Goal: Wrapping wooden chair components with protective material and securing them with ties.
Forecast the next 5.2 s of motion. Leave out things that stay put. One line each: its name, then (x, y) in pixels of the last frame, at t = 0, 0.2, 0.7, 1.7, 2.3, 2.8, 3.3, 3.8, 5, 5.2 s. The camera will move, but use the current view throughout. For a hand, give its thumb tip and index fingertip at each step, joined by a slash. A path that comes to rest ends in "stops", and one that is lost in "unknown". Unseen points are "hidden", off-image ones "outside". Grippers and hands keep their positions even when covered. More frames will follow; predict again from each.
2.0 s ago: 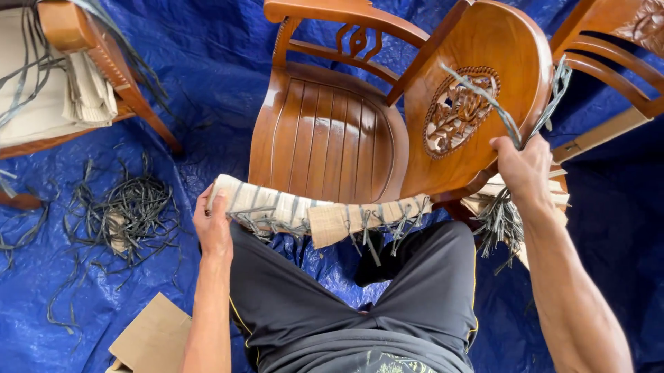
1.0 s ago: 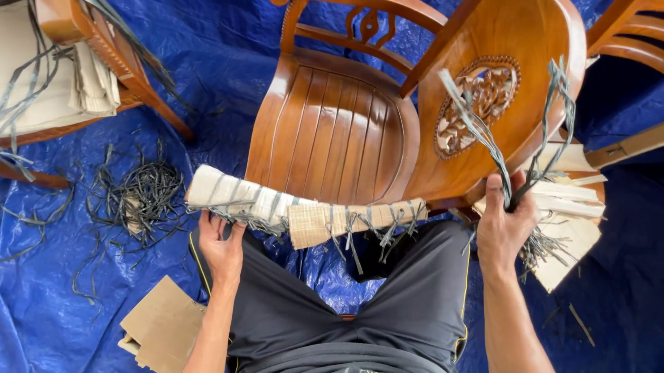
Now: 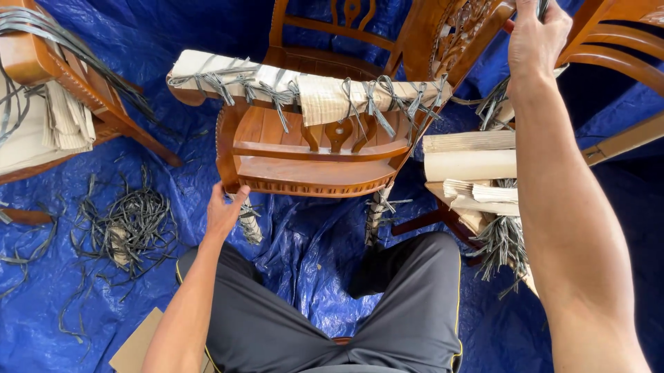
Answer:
carved wooden armchair: (322, 114) (324, 112) (330, 98) (326, 95) (335, 72) (326, 80) stops
bunch of long grey ties: (542, 8) outside outside outside outside (551, 16) (456, 217) (507, 245) (415, 277) (354, 357)
notched cardboard strip: hidden hidden hidden hidden hidden hidden (547, 209) (547, 209) (477, 268) (404, 315)
left hand: (247, 188)/(227, 180) (254, 198)/(239, 193) (259, 207)/(243, 196) (246, 196)/(229, 187) (251, 174)/(237, 167) (254, 173)/(212, 154) (293, 215)/(259, 188) (329, 294)/(320, 269) (360, 300)/(352, 270) (384, 321)/(368, 284)
right hand: outside/(511, 15) outside/(513, 5) outside (485, 4)/outside outside (527, 5)/(527, 13) (439, 216)/(429, 213) (499, 231)/(499, 225) (447, 298)/(461, 288) (391, 350)/(398, 339)

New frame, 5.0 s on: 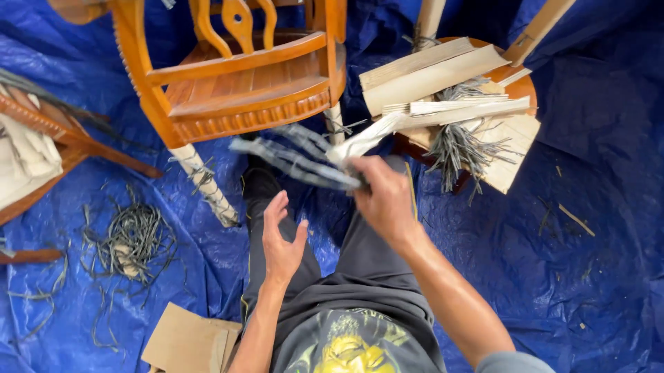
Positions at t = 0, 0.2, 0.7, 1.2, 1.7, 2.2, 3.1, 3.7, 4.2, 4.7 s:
bunch of long grey ties: (316, 168) (277, 244) (389, 182) (314, 170) (320, 66) (322, 68) (322, 64) (470, 158) (513, 153) (488, 153)
notched cardboard strip: (365, 140) (307, 192) (249, 183) (231, 126) (239, 76) (248, 75) (243, 81) (362, 145) (443, 97) (432, 90)
stack of cardboard strips: (446, 106) (446, 106) (446, 106) (446, 106) (446, 106) (446, 106) (446, 106) (446, 106) (434, 115) (450, 115)
left hand: (303, 222)/(284, 196) (312, 219)/(280, 188) (204, 180)/(196, 171) (154, 130)/(150, 124) (155, 83)/(160, 80) (164, 73)/(178, 84) (164, 86)/(144, 91) (250, 114)/(247, 110) (409, 136)/(413, 112) (414, 134)/(416, 120)
right hand: (356, 179)/(354, 160) (314, 234)/(304, 213) (395, 161)/(381, 160) (319, 128)/(310, 126) (309, 51)/(317, 59) (311, 50)/(315, 57) (309, 51)/(312, 60) (454, 140)/(454, 149) (499, 135)/(498, 138) (472, 143)/(469, 143)

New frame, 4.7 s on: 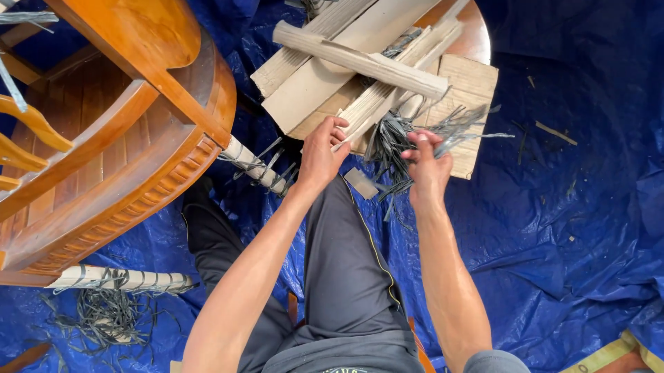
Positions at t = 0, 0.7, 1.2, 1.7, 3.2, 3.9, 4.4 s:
bunch of long grey ties: (444, 143) (431, 176) (441, 179) (349, 295) (100, 66) (278, 22) (317, 61)
notched cardboard strip: (420, 95) (420, 119) (446, 116) (368, 134) (92, 147) (80, 157) (67, 163)
left hand: (349, 145)/(346, 127) (414, 295)/(394, 237) (239, 366)/(237, 335) (178, 341)/(177, 312) outside/(4, 220) outside outside
right hand: (421, 136)/(419, 132) (405, 165)/(404, 167) (413, 175)/(417, 176) (307, 277)/(312, 262) (110, 104)/(122, 81) (279, 28)/(290, 38) (343, 67)/(351, 69)

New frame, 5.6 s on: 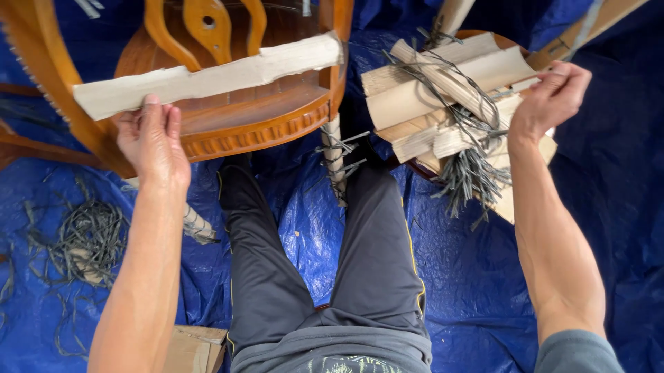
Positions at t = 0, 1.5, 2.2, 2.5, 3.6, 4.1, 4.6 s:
single grey tie: (581, 36) (222, 118) (210, 115) (185, 108) (167, 74) (166, 77) (151, 62)
left hand: (151, 95)/(142, 100) (180, 105)/(162, 76) (180, 103)/(169, 77) (174, 100)/(159, 84) (176, 79)/(170, 81) stops
right hand: (560, 64)/(550, 69) (201, 89)/(204, 100) (209, 110)/(207, 112) (194, 101)/(188, 99) (183, 88)/(187, 114) (182, 91)/(188, 105) (147, 46)/(165, 61)

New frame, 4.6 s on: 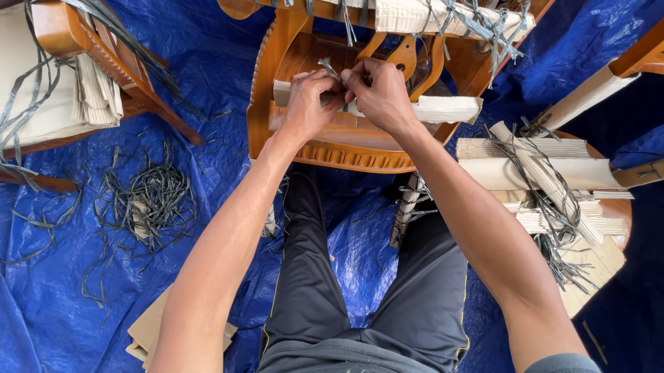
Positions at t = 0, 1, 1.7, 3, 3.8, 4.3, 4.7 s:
single grey tie: (337, 81) (334, 89) (348, 90) (348, 106) (347, 104) (345, 94) (338, 92)
left hand: (344, 99)/(341, 96) (339, 87)/(343, 82) (307, 79)/(325, 83) (330, 120)/(325, 120) (333, 132)/(329, 130) (330, 133)/(332, 126) (336, 129)/(332, 130)
right hand: (347, 70)/(348, 84) (344, 104)/(346, 94) (345, 94)/(350, 102) (355, 96)/(352, 87) (350, 107)/(356, 103) (345, 99)/(354, 97) (343, 98)/(347, 96)

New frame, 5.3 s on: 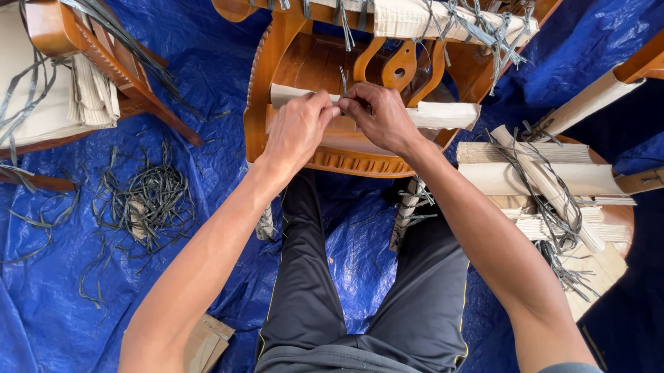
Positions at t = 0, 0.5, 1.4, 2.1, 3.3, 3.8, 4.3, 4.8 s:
single grey tie: (341, 98) (343, 109) (346, 107) (362, 118) stops
single grey tie: hidden hidden hidden hidden (556, 244) (607, 263) (367, 259) (363, 244)
left hand: (338, 109)/(327, 111) (341, 109)/(341, 86) (339, 99)/(338, 96) (326, 128)/(322, 106) (357, 279)/(358, 267) (364, 277)/(363, 267) (362, 263)/(375, 265) (371, 279)/(375, 287)
right hand: (343, 103)/(346, 104) (350, 108)/(352, 104) (354, 106)/(356, 100) (395, 190)/(400, 183) (555, 247)/(562, 247) (600, 265)/(591, 266) (379, 288)/(380, 290) (378, 263)/(363, 265)

